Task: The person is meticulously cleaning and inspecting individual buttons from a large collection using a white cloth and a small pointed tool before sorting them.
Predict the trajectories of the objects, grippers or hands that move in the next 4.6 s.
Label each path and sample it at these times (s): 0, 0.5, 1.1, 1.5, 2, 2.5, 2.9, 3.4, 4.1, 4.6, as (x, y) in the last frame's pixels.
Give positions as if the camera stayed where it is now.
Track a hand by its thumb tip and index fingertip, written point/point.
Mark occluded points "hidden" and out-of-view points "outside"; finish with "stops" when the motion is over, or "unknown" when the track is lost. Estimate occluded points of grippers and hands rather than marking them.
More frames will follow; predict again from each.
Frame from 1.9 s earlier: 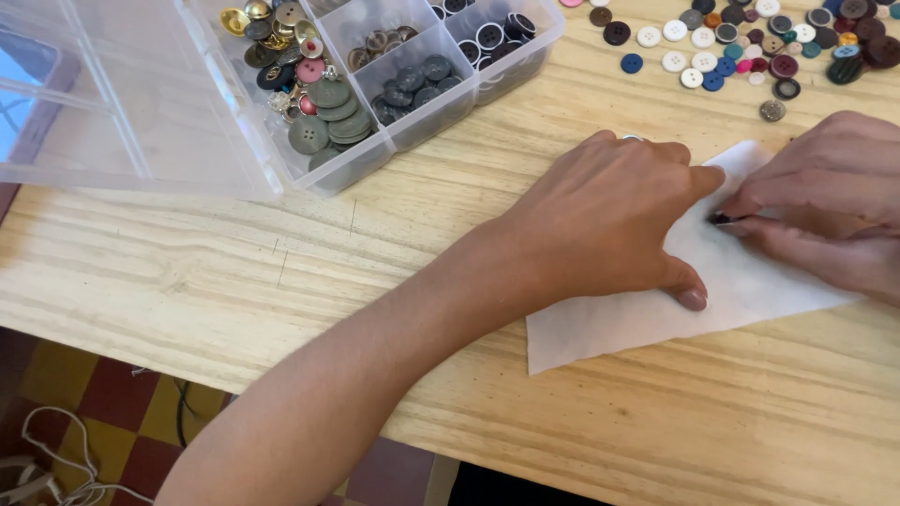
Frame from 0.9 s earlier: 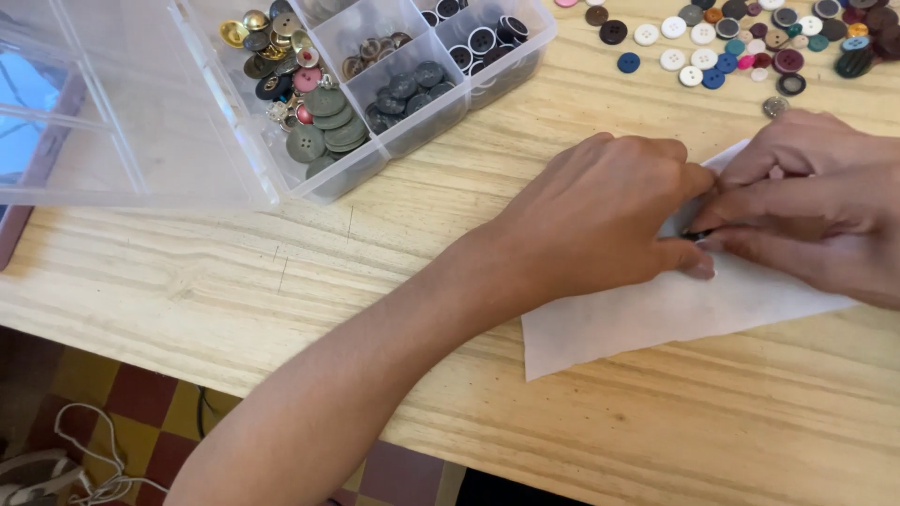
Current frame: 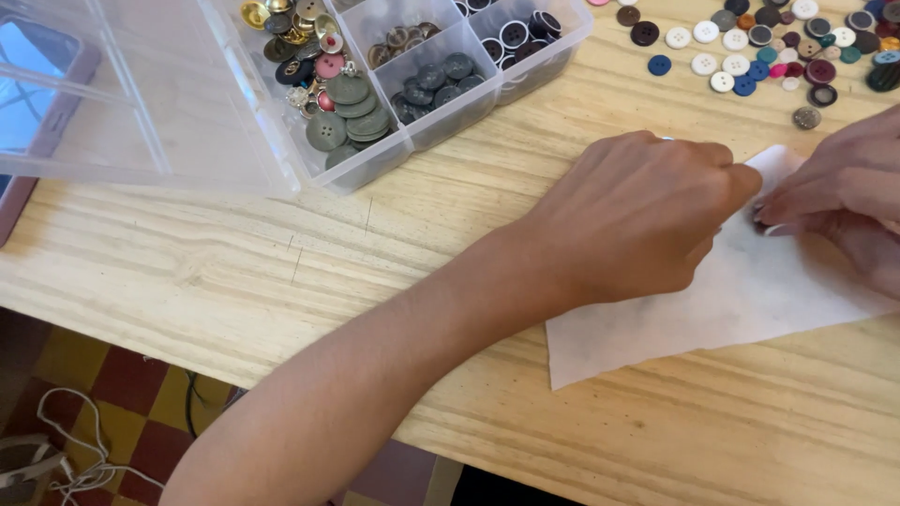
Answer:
white cloth: (717, 288) (680, 290) (701, 277) (705, 276) (674, 282) (676, 275) (662, 281) (664, 274) (670, 270) (699, 266)
black button with white rim: (761, 222) (699, 259) (769, 204) (757, 227) (679, 260) (713, 225) (656, 275) (697, 242) (700, 241) outside
left hand: (678, 214)/(696, 217) (671, 175)/(693, 166) (663, 166)/(666, 170) (665, 168)/(676, 176) (683, 185)/(718, 188) (665, 171)/(682, 176) (664, 187)/(681, 183) (683, 172)/(686, 180) (673, 177)/(694, 171) (659, 166)/(682, 177)
right hand: (772, 206)/(759, 217) (722, 233)/(701, 263) (789, 196)/(765, 189) (763, 226)/(759, 207) (706, 247)/(686, 245) (746, 248)/(721, 223) (700, 269)/(661, 277) (747, 226)/(692, 238) (745, 229)/(699, 233) outside

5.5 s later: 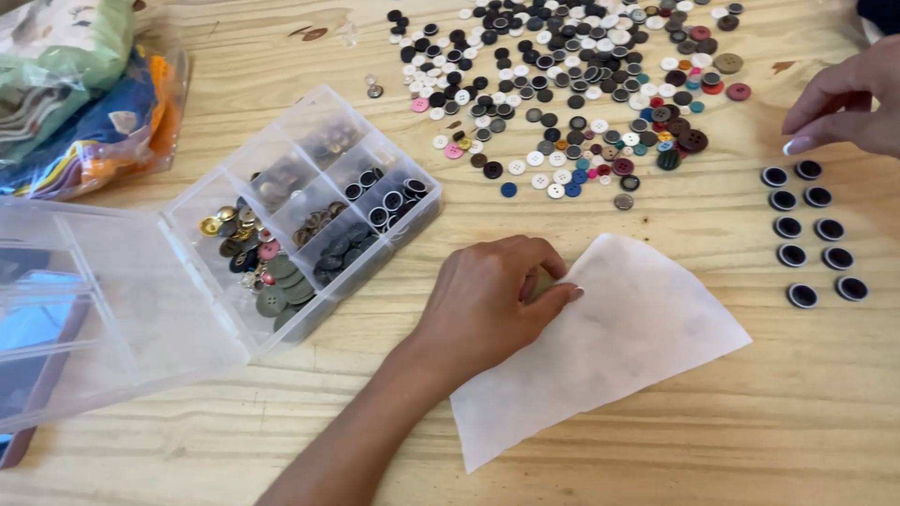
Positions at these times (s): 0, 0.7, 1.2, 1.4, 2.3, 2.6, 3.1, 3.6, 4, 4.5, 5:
white cloth: (602, 339) (595, 331) (589, 331) (588, 329) (592, 333) (589, 333) (589, 337) (587, 343) (598, 327) (567, 352) (565, 348)
black button with white rim: (492, 170) (492, 170) (492, 170) (486, 176) (499, 178) (503, 179) (498, 186) (590, 258) (580, 317) hidden hidden
left hand: (573, 294)/(558, 287) (574, 289)/(572, 274) (580, 294)/(581, 263) (579, 294)/(579, 257) (573, 284)/(572, 262) (571, 288)/(571, 266) (567, 309)/(573, 283) (550, 295)/(561, 270) (551, 300)/(557, 275) (543, 296)/(555, 262) (543, 290)/(569, 245)
right hand: (791, 149)/(792, 132) (633, 83)/(631, 81) (495, 162)/(501, 155) (484, 179)/(491, 165) (507, 170)/(510, 152) (516, 140)/(501, 151) (504, 193)/(500, 183) (610, 253)/(589, 249) (625, 263)/(606, 225) (593, 335)/(575, 329) (579, 310)/(597, 290)

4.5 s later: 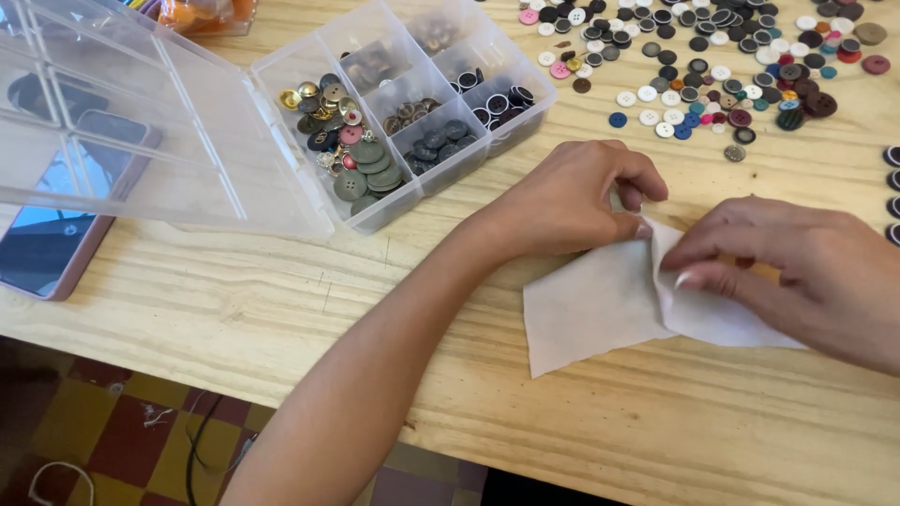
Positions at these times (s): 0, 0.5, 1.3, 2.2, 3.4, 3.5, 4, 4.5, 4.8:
white cloth: (654, 291) (645, 291) (643, 265) (646, 268) (648, 263) (646, 260) (649, 255) (642, 274) (658, 265)
left hand: (644, 231)/(660, 202) (651, 223)/(686, 183) (658, 229)/(673, 194) (654, 226)/(671, 195) (656, 230)/(673, 198) (660, 225)/(671, 193) (662, 227)/(671, 194) (686, 201)/(648, 221) (676, 212)/(662, 211)
right hand: (691, 276)/(666, 271) (660, 260)/(681, 244) (672, 203)/(665, 187) (668, 221)/(670, 200) (670, 206)/(676, 195) (676, 199)/(672, 184) (680, 188)/(659, 177) (672, 208)/(668, 209) (690, 199)/(684, 180)

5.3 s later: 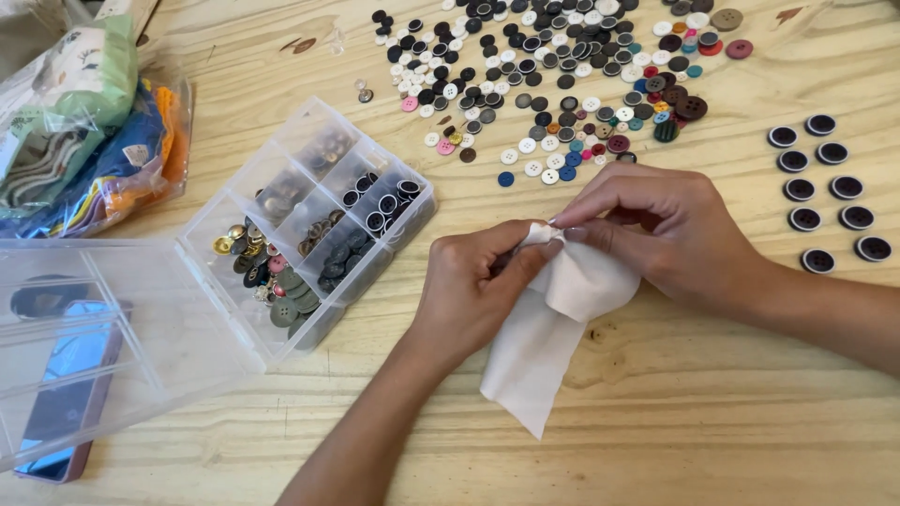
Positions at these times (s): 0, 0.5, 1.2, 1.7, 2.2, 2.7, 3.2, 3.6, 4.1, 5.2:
white cloth: (554, 312) (549, 315) (546, 312) (550, 314) (540, 300) (544, 296) (538, 297) (529, 296) (526, 281) (541, 272)
left hand: (551, 245)/(554, 256) (550, 240)/(531, 267) (524, 236)/(538, 229) (524, 241)/(541, 233) (532, 222)/(539, 212) (540, 226)/(541, 199) (533, 231)/(534, 203) (531, 216)/(536, 212) (519, 223)/(519, 178) (532, 219)/(535, 197)
right hand: (573, 231)/(557, 224) (573, 236)/(549, 225) (571, 237)/(542, 220) (568, 241)/(538, 220) (567, 242)/(541, 210) (563, 242)/(535, 202) (555, 248)/(527, 218) (561, 244)/(534, 216) (559, 237)/(534, 204) (553, 230)/(535, 224)

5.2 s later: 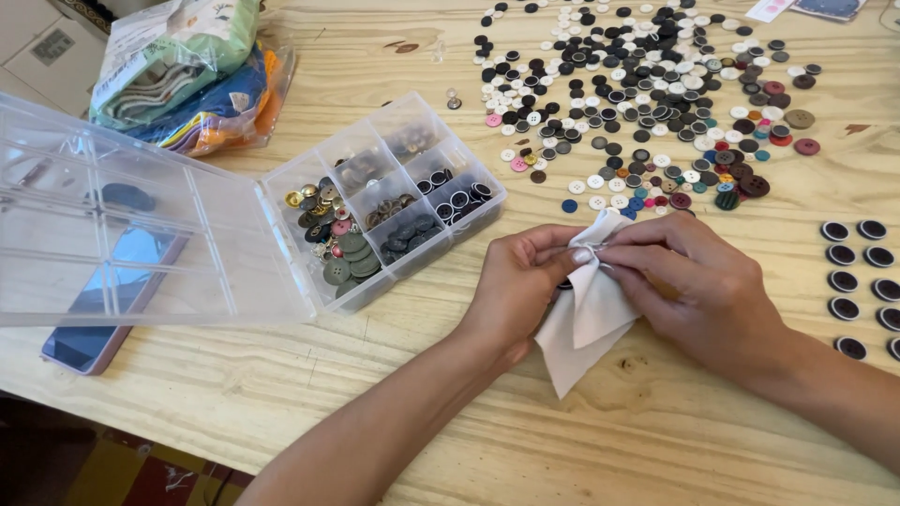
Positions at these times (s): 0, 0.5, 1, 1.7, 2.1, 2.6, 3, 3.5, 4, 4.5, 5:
white cloth: (591, 302) (596, 280) (605, 283) (590, 241) (621, 278) (600, 281) (633, 311) (624, 335) (615, 329) (612, 318) (609, 319)
black button with white rim: (565, 284) (567, 274) (628, 241) (685, 190) hidden hidden hidden hidden hidden hidden hidden
left hand: (591, 252)/(597, 234) (547, 208)/(571, 189) (580, 226)/(555, 166) (558, 219)/(553, 224) (599, 233)/(616, 237) (572, 237)/(593, 223) (576, 266)/(621, 243) (576, 277)/(613, 268) (580, 276)/(608, 265) (575, 268)/(600, 247) (577, 261)/(594, 249)
right hand: (616, 264)/(602, 255) (573, 290)/(576, 244) (642, 241)/(634, 208) (690, 188)/(691, 165) (640, 254)/(619, 251) (695, 200)/(667, 190) (625, 257)/(617, 245) (616, 268)/(623, 277) (614, 260)/(611, 271) (615, 261)/(595, 254) (612, 266)/(590, 258)

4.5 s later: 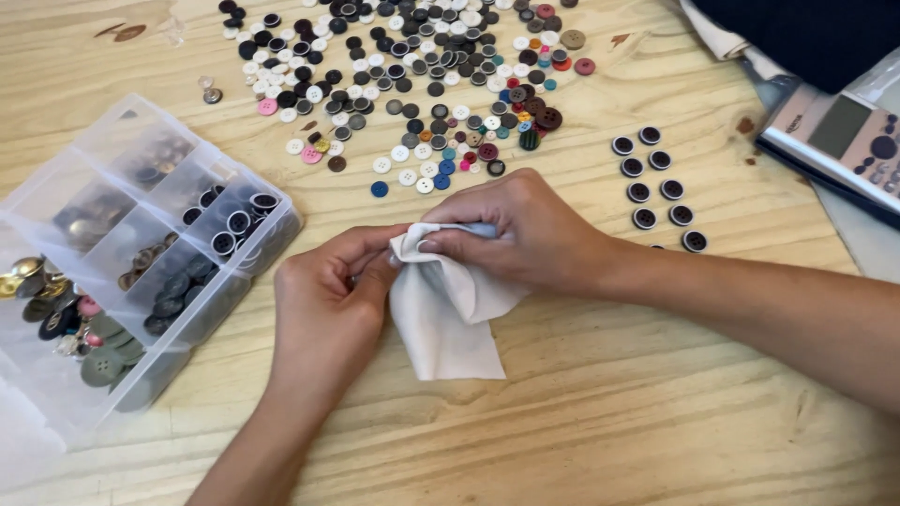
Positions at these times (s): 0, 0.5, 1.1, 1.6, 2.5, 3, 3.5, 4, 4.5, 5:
white cloth: (447, 298) (451, 296) (457, 288) (468, 291) (463, 284) (461, 285) (461, 285) (487, 252) (447, 280) (457, 267)
left hand: (398, 255)/(417, 224) (402, 245)/(415, 225) (403, 244)/(419, 220) (423, 255)/(437, 244) (411, 249)/(429, 225) (392, 246)/(413, 218) (394, 245)/(412, 218) (400, 236)/(424, 223) (399, 231)/(419, 225) (420, 239)/(443, 227)
right hand: (426, 240)/(405, 237) (434, 241)/(414, 237) (442, 239)/(431, 249) (439, 221)/(462, 259) (439, 206)/(432, 242) (437, 238)/(424, 225) (439, 235)/(431, 228) (495, 207)/(462, 193) (455, 234)/(452, 225) (453, 189)/(443, 183)

